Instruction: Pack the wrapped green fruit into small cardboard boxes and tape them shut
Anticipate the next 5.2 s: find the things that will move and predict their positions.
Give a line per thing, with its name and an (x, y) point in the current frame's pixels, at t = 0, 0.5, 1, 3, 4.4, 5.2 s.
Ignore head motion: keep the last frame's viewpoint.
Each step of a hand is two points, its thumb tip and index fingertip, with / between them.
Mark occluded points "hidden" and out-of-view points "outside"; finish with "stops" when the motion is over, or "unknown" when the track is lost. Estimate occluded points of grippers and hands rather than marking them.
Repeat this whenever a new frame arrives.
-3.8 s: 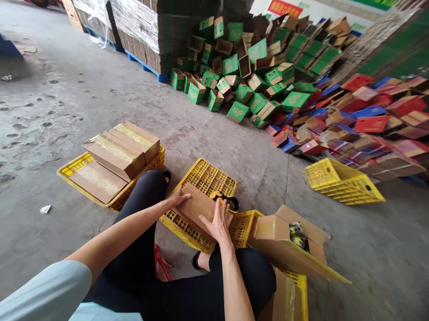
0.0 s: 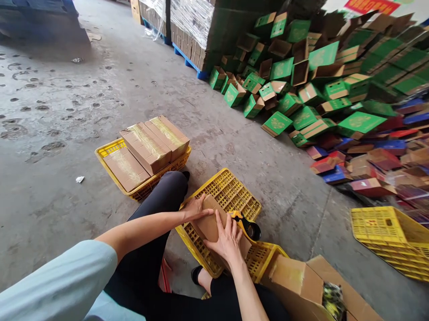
right hand: (209, 239)/(217, 211) (206, 235)/(218, 211) (243, 244)/(243, 247) (248, 248)/(235, 241) (240, 242)/(243, 244) (242, 241)/(245, 244)

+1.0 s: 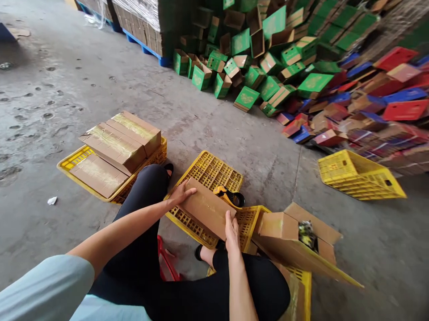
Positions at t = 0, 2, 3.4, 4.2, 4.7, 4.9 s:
right hand: (229, 211)/(233, 215) (234, 213)/(224, 211) (227, 211)/(232, 212) (228, 209)/(233, 211) (199, 217)/(211, 192) (197, 220)/(207, 192)

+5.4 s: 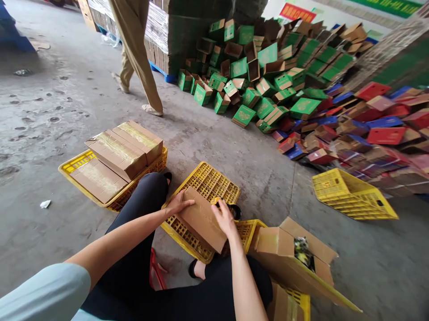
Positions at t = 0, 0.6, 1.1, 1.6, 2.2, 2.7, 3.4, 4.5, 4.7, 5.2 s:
small brown cardboard box: (203, 218) (206, 218) (201, 219) (199, 221) (195, 215) stops
yellow tape dispenser: (228, 210) (226, 204) (216, 203) (204, 206) (205, 205) (201, 203) (205, 206) (199, 205) stops
left hand: (195, 201)/(192, 192) (196, 200)/(192, 189) (195, 200)/(191, 189) (191, 188)/(187, 183) (193, 186)/(189, 191) (189, 188)/(187, 191) (181, 182)/(179, 185) (174, 187)/(175, 188) (176, 191)/(177, 192) (180, 194)/(181, 195)
right hand: (213, 206)/(218, 200) (219, 205)/(224, 206) (220, 193)/(218, 200) (207, 202)/(207, 208) (204, 199)/(205, 205) (200, 198)/(201, 205) (202, 201)/(208, 209) (196, 201)/(201, 207) stops

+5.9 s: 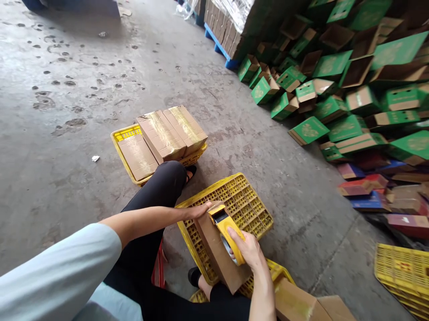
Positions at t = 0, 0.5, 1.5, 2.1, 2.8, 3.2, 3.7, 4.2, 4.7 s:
small brown cardboard box: (223, 246) (226, 254) (229, 255) (239, 266) (237, 268) (239, 266) (237, 267) (244, 256) (243, 249)
yellow tape dispenser: (228, 235) (229, 236) (234, 249) (236, 254) (236, 259) (246, 275) (245, 275) (244, 259) (245, 270)
left hand: (214, 201)/(219, 207) (202, 229)/(221, 204) (208, 231)/(222, 209) (209, 248)/(226, 217) (209, 253)/(226, 224) (209, 252)/(225, 223) (213, 265)/(231, 234) (215, 237)/(235, 220) (214, 237)/(234, 220)
right hand: (227, 229)/(230, 238) (228, 227)/(230, 239) (233, 245)/(237, 256) (234, 251)/(236, 264) (235, 250)/(236, 265) (244, 267)/(246, 281) (244, 266)/(245, 280) (242, 246)/(241, 261) (245, 265)/(243, 276)

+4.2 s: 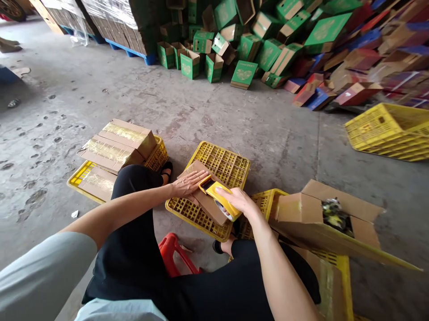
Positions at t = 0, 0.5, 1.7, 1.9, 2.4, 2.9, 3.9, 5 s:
small brown cardboard box: (206, 193) (208, 192) (209, 192) (209, 191) (190, 201) (189, 201) (185, 189) (185, 190)
yellow tape dispenser: (221, 198) (228, 205) (238, 215) (238, 214) (218, 223) (216, 226) (217, 223) (225, 234)
left hand: (199, 200)/(208, 177) (200, 201)/(207, 177) (203, 207)/(221, 183) (201, 206)/(224, 184) (182, 216)/(204, 193) (188, 221)/(205, 195) (186, 217)/(206, 192) (198, 229)/(216, 199)
right hand: (215, 189)/(220, 201) (225, 202)/(230, 211) (232, 207)/(240, 220) (232, 206)/(239, 221) (215, 216)/(223, 229) (213, 221)/(220, 237) (214, 218)/(220, 233) (222, 233)/(229, 241)

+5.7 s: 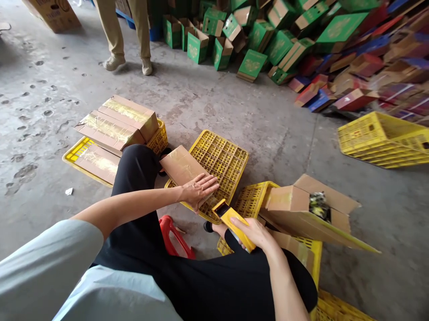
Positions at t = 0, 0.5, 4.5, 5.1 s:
small brown cardboard box: (188, 176) (188, 176) hidden (189, 198)
yellow tape dispenser: (234, 226) (227, 215) (239, 222) (229, 219)
right hand: (230, 220)/(236, 230) (220, 204)/(225, 219) (234, 208)/(247, 233) (225, 203)/(232, 227)

